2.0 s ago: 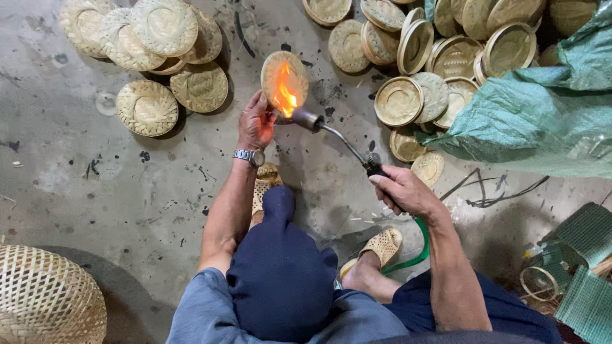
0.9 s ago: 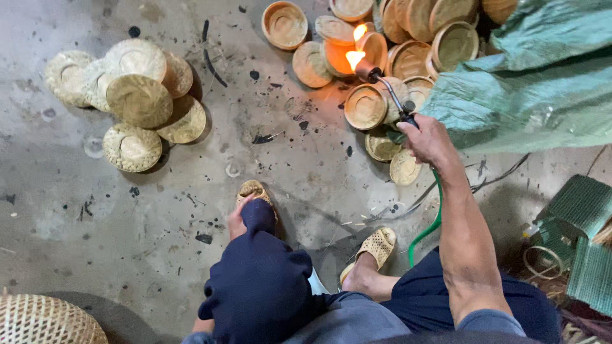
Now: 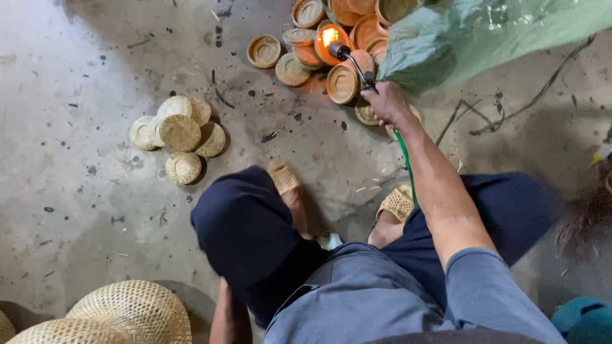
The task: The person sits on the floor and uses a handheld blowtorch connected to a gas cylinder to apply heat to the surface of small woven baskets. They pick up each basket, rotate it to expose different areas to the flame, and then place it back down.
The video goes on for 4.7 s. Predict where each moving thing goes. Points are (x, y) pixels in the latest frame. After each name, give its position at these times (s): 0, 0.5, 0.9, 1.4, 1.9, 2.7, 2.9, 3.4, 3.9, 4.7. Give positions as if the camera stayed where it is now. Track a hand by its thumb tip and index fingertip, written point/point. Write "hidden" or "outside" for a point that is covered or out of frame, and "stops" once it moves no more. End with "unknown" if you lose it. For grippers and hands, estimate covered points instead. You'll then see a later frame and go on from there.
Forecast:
gas blowtorch with green hose: (358, 69) (356, 58) (358, 47) (345, 68) (332, 69) (315, 79) (305, 74) (362, 84) (357, 99) (366, 88)
small round woven basket: (308, 55) (308, 55) (308, 55) (294, 61) (277, 84) (262, 71) (264, 75) (165, 109) stops
left hand: (239, 207)/(235, 200) (271, 124)/(274, 115) (309, 82)/(315, 74) (291, 78)/(295, 74) (256, 92)/(260, 89) (252, 90)/(253, 86) (260, 91)/(261, 87) (183, 145)/(175, 140) (288, 127)/(288, 118) (325, 115)/(327, 109)
right hand: (362, 93)/(368, 103) (360, 79)/(369, 88) (369, 79)/(370, 85) (367, 92)/(371, 103) (361, 93)/(363, 104) (341, 97)/(344, 107) (333, 96)/(338, 106) (375, 106)/(385, 115) (366, 123)/(377, 123) (378, 118)/(380, 125)

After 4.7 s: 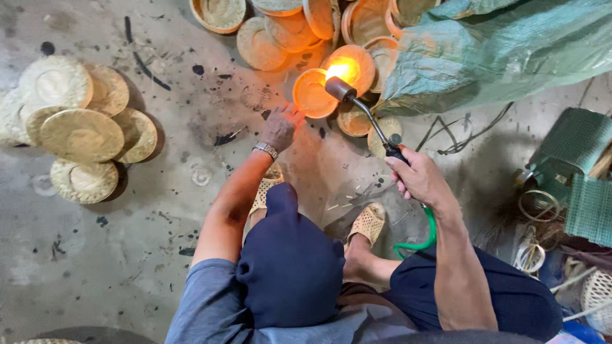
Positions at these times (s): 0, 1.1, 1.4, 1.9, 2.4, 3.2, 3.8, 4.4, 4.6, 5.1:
gas blowtorch with green hose: (371, 118) (366, 116) (348, 121) (353, 147) (393, 135) (380, 128) (464, 100) (492, 123) (473, 121) (458, 119)
small round woven basket: (315, 94) (279, 89) (275, 96) (220, 45) (179, 25) (75, 60) (51, 74) stops
small round woven basket: (354, 120) (354, 120) (354, 120) (354, 120) (354, 120) (354, 120) (354, 120) (354, 120) (364, 114) (339, 116)
left hand: (302, 125)/(303, 117) (282, 106)/(283, 104) (247, 97)/(252, 96) (169, 57)/(179, 51) (142, 77)/(152, 60) (86, 145)/(92, 137) (316, 132)/(317, 132) (339, 134)/(341, 125) (337, 130)/(340, 127) (301, 109)/(302, 106)
right hand: (388, 160)/(387, 165) (384, 160)/(383, 169) (371, 161)/(369, 168) (390, 185)/(389, 195) (417, 189)/(400, 174) (411, 175)/(398, 170) (483, 165)/(472, 146) (506, 183)/(503, 163) (489, 186)/(487, 154) (475, 172)/(467, 172)

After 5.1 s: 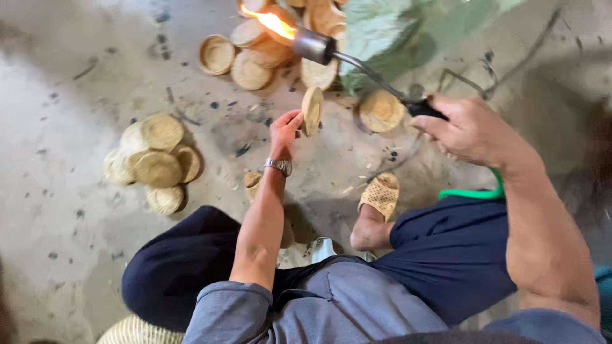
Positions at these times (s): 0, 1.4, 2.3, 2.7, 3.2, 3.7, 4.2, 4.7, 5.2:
gas blowtorch with green hose: (375, 76) (315, 111) (295, 72) (291, 74) (284, 87) (296, 137) (282, 130) (323, 90) (330, 93)
small round woven basket: (312, 111) (212, 100) (244, 124) (284, 135) (290, 141) (219, 107) (209, 112) (108, 189) (108, 189)
left hand: (300, 115)/(303, 112) (192, 130)/(190, 118) (267, 157)/(266, 148) (313, 162)/(306, 151) (258, 144)/(263, 139) (209, 140)/(209, 135) (201, 147)/(201, 144) (258, 154)/(261, 155) (362, 142)/(357, 137)
right hand: (416, 123)/(419, 126) (371, 135)/(380, 144) (325, 128)/(334, 122) (304, 127)/(315, 121) (315, 127)/(321, 123) (337, 161)/(345, 163) (328, 152)/(337, 157) (366, 125)/(369, 120) (378, 144)/(384, 120)

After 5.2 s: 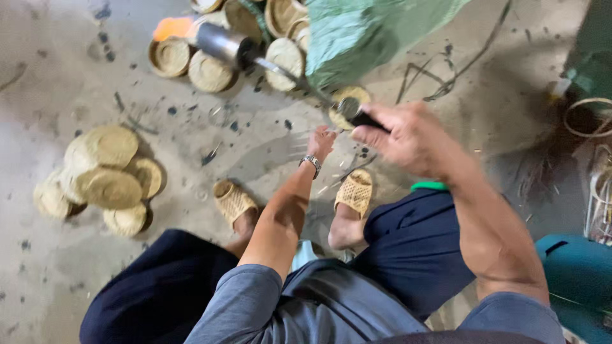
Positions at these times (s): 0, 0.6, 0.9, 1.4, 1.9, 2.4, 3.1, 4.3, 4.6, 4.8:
gas blowtorch with green hose: (301, 84) (318, 94) (319, 80) (319, 94) (317, 78) (270, 133) (269, 125) (248, 151) (245, 124) (226, 79)
small round woven basket: (350, 105) (350, 105) (350, 105) (402, 93) (312, 127) (165, 129) (116, 133) (147, 148) (183, 154) (214, 160)
left hand: (333, 133)/(328, 128) (356, 109)/(352, 119) (357, 111)/(352, 118) (374, 107)/(368, 105) (293, 140)/(294, 131) (158, 147)/(153, 128) (100, 159)/(103, 136) (185, 162)/(183, 150) (223, 172)/(219, 156) (254, 174)/(250, 159)
right hand: (356, 135)/(360, 110) (368, 141)/(370, 117) (373, 136)/(372, 104) (372, 144)/(369, 121) (372, 130)/(370, 115) (327, 165)/(322, 141) (331, 161)/(331, 150) (306, 174)/(306, 166) (282, 162)/(297, 152) (261, 149)/(280, 131)

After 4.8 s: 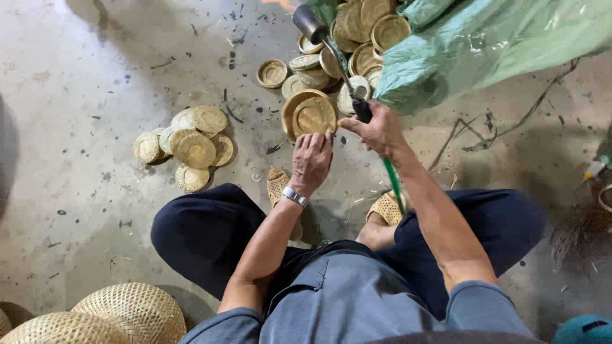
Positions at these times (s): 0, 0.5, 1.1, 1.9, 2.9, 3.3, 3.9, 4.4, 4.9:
gas blowtorch with green hose: (341, 67) (335, 83) (336, 127) (347, 80) (371, 71) (364, 77) (347, 100) (342, 115) (342, 115)
small round woven basket: (310, 117) (334, 143) (267, 103) (163, 132) (155, 175) stops
small round woven basket: (295, 87) (295, 87) (295, 87) (295, 87) (295, 87) (289, 88) (284, 127) (277, 113) (269, 110)
left hand: (328, 144)/(329, 131) (309, 132)/(308, 122) (255, 124)/(256, 121) (224, 129)/(232, 132) (309, 81)/(306, 92) (303, 96)/(298, 99) (277, 141)/(275, 138) (265, 128)/(264, 119) (258, 126)/(257, 116)
right hand: (344, 121)/(359, 117) (351, 129)/(356, 123) (369, 153)/(375, 162) (379, 115)/(383, 123) (390, 106)/(396, 115) (384, 108)/(390, 115) (373, 128)/(379, 133) (369, 138)/(381, 151) (372, 140)/(386, 155)

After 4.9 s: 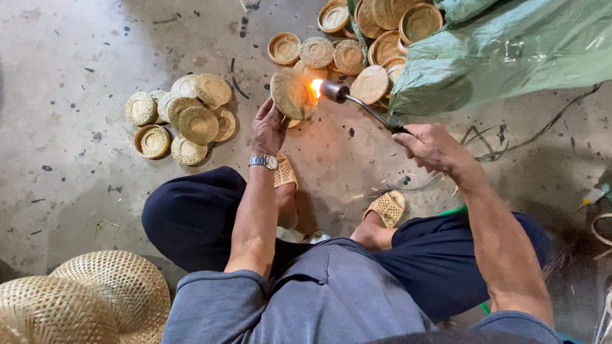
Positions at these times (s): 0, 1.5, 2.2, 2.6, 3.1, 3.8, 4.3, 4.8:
gas blowtorch with green hose: (369, 110) (374, 76) (351, 126) (329, 128) (332, 103) (315, 120) (319, 105) (341, 99)
small round woven basket: (293, 95) (359, 132) (288, 108) (276, 101) (179, 85) (174, 138) stops
left hand: (275, 107)/(274, 97) (361, 154)/(365, 142) (276, 122)/(277, 121) (264, 118)/(264, 115) (168, 96)/(169, 96) (174, 154)/(171, 157) (289, 137)/(291, 129) (288, 123)/(289, 121)
right hand: (396, 139)/(408, 156) (372, 129)/(380, 125) (382, 146)/(388, 156) (363, 147)/(371, 156) (350, 128)/(357, 136) (327, 133)/(338, 138) (331, 124)/(340, 133) (353, 122)/(356, 134)

